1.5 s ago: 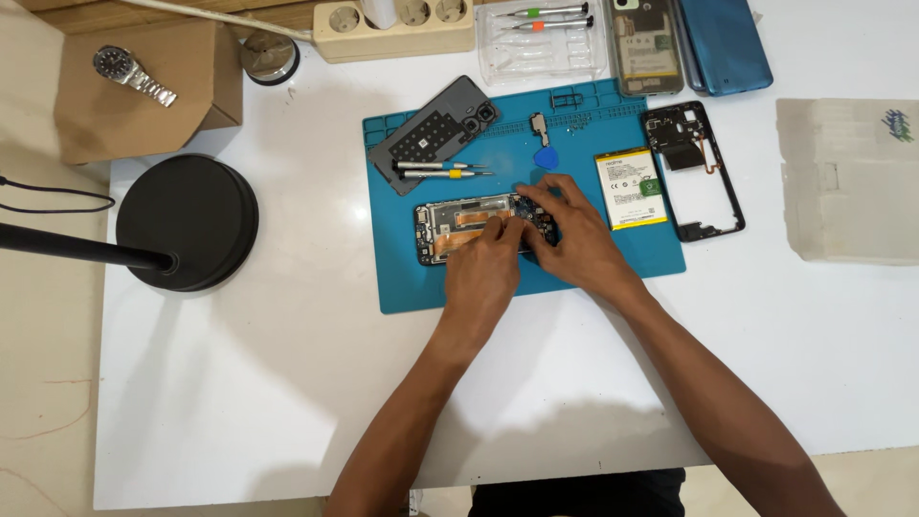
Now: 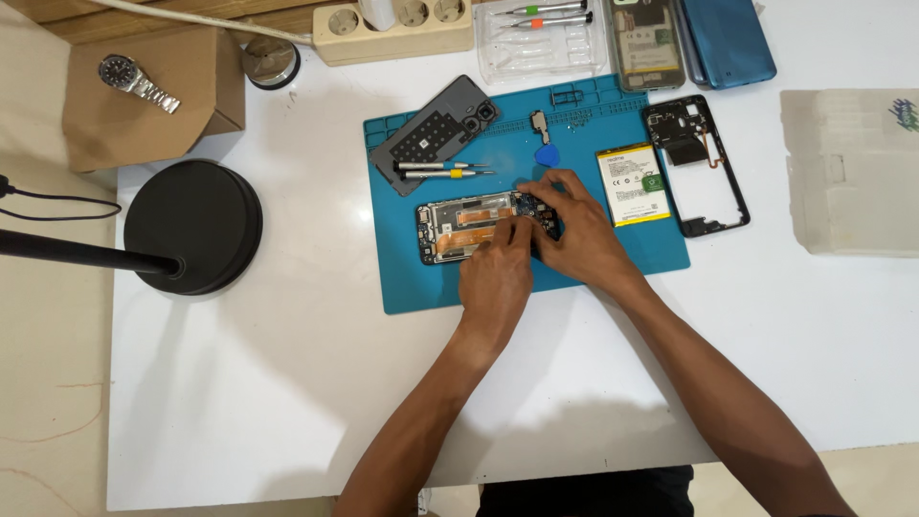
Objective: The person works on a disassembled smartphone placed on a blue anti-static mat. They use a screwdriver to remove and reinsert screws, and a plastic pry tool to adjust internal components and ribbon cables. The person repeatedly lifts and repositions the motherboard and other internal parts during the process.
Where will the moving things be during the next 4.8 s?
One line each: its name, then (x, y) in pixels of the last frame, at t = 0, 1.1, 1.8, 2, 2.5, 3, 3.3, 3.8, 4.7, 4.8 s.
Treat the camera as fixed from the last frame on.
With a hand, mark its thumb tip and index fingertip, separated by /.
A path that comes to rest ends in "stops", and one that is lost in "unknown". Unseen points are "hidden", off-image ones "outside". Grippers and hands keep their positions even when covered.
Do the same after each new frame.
opened smartphone chassis with orange ribbon cables: (487, 225) (487, 225) (487, 225) (487, 225) (487, 225) (487, 225) (487, 225) (481, 223) (512, 206) (513, 207)
small screwdriver with red band: hidden hidden hidden hidden (504, 231) (500, 237) (472, 242) (466, 244) (455, 248) (455, 249)
left hand: (513, 247)/(521, 228) (508, 242)/(519, 226) (506, 240)/(510, 226) (508, 237)/(512, 222) (507, 226)/(504, 227) (514, 234)/(514, 233) (496, 228)/(468, 222) (493, 267)/(450, 223) (502, 236)/(480, 235) (502, 237)/(482, 237)
right hand: (537, 233)/(523, 188) (532, 230)/(518, 186) (533, 235)/(521, 191) (532, 250)/(521, 190) (532, 227)/(531, 187) (530, 218)/(524, 213) (540, 204)/(536, 201) (541, 195)/(547, 188) (535, 166)/(524, 142) (530, 170)/(523, 151)

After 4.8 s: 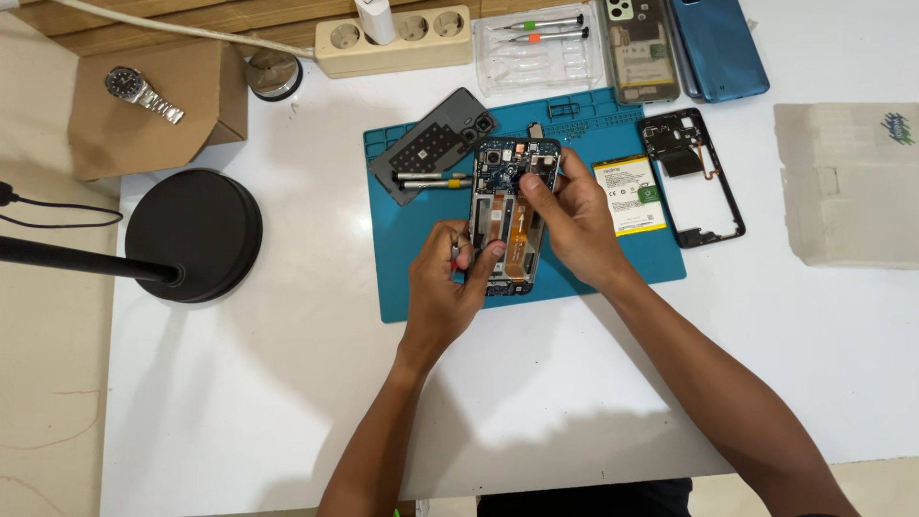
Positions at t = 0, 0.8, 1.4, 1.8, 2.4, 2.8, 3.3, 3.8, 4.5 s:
opened smartphone chassis with orange ribbon cables: (511, 217) (519, 221) (523, 218) (523, 218) (522, 217) (525, 217) (528, 214) (512, 216) (493, 213)
small screwdriver with red band: (454, 258) (412, 247) (423, 248) (433, 251) (441, 253) (449, 255) (464, 262) (445, 259) (410, 247)
left hand: (501, 247)/(480, 246) (446, 217)/(436, 238) (455, 223)/(448, 239) (463, 225)/(455, 247) (474, 226)/(463, 250) (479, 231)/(470, 249) (505, 243)/(506, 226) (484, 230)/(479, 215) (455, 226)/(455, 215)
right hand: (528, 181)/(522, 162) (533, 175)/(521, 160) (535, 174)/(525, 155) (533, 178)/(527, 161) (519, 198)/(529, 158) (519, 187)/(531, 161) (541, 170)/(538, 160) (521, 204)/(527, 164) (517, 187)/(521, 183)

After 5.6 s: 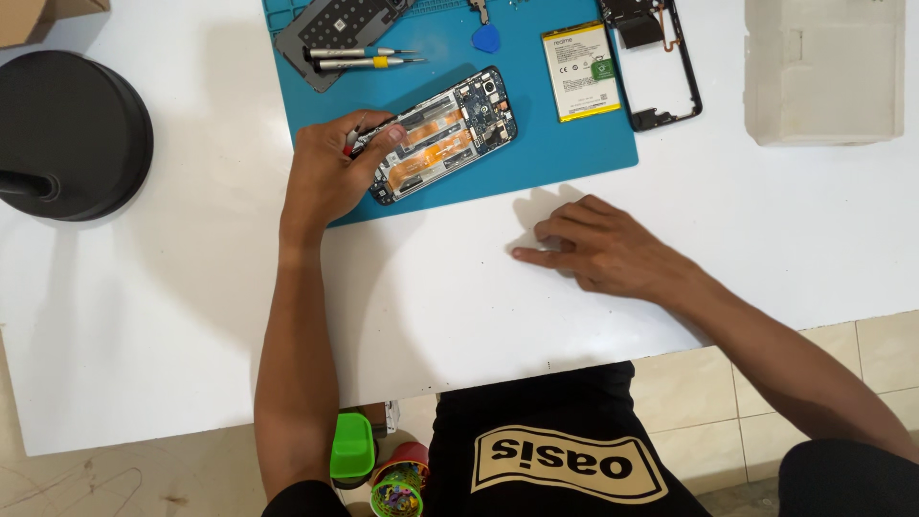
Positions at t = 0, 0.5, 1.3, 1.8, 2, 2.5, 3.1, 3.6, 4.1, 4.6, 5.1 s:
opened smartphone chassis with orange ribbon cables: (435, 138) (439, 137) (403, 128) (403, 124) (404, 123) (423, 94) (455, 84) (459, 82) (457, 89) (456, 97) (428, 90)
small screwdriver with red band: (349, 146) (352, 146) (312, 138) (312, 136) (314, 137) (328, 137) (363, 158) (365, 162) (363, 167) (364, 172) (327, 144)
left hand: (403, 131)/(395, 127) (405, 129)/(397, 123) (364, 121)/(361, 121) (366, 118)/(361, 116) (366, 121)/(362, 120) (376, 103)/(379, 96) (415, 129)/(410, 113) (418, 130)/(415, 115) (418, 136)/(417, 134) (417, 140)/(414, 149) (381, 111)/(375, 110)
right hand: (563, 257)/(512, 252) (537, 266)/(486, 246) (533, 61)/(525, 55) (515, 194)/(490, 183) (519, 128)/(519, 120) (519, 20)/(487, 25) (464, 39)/(485, 17) (474, 55)/(488, 3) (482, 65)/(483, 9) (478, 62)/(477, 7) (479, 63)/(484, 42)

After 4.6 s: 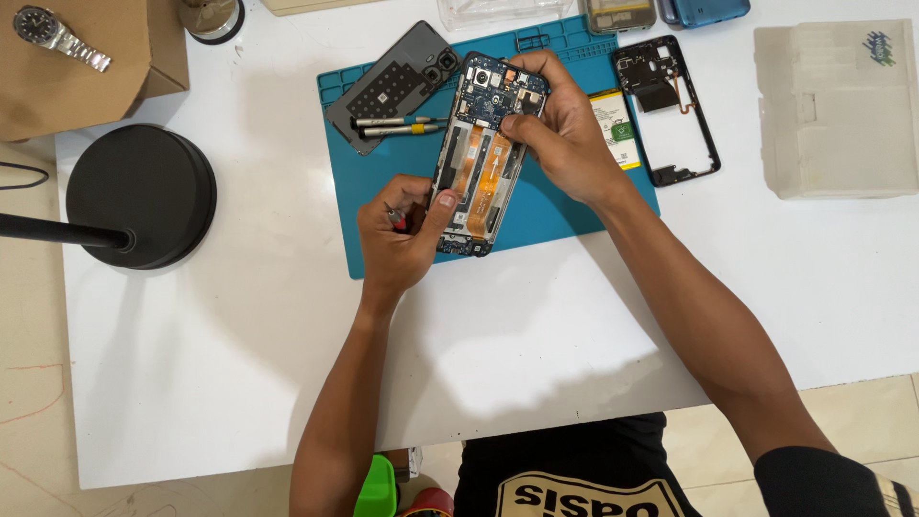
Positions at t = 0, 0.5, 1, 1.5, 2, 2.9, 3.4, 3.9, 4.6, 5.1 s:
opened smartphone chassis with orange ribbon cables: (484, 155) (458, 148) (456, 188) stops
small screwdriver with red band: (398, 223) (364, 197) (383, 194) hidden hidden hidden hidden hidden hidden hidden
left hand: (447, 193)/(444, 201) (414, 167)/(409, 166) (430, 175)/(409, 164) (477, 189)/(470, 171) (469, 199)/(472, 176) (476, 203)/(474, 171) (479, 203)/(471, 172) (478, 198)/(475, 175) stops
right hand: (504, 123)/(503, 77) (505, 123)/(509, 105) (510, 195)/(507, 143) (500, 228)/(502, 139) (485, 229)/(505, 147) stops

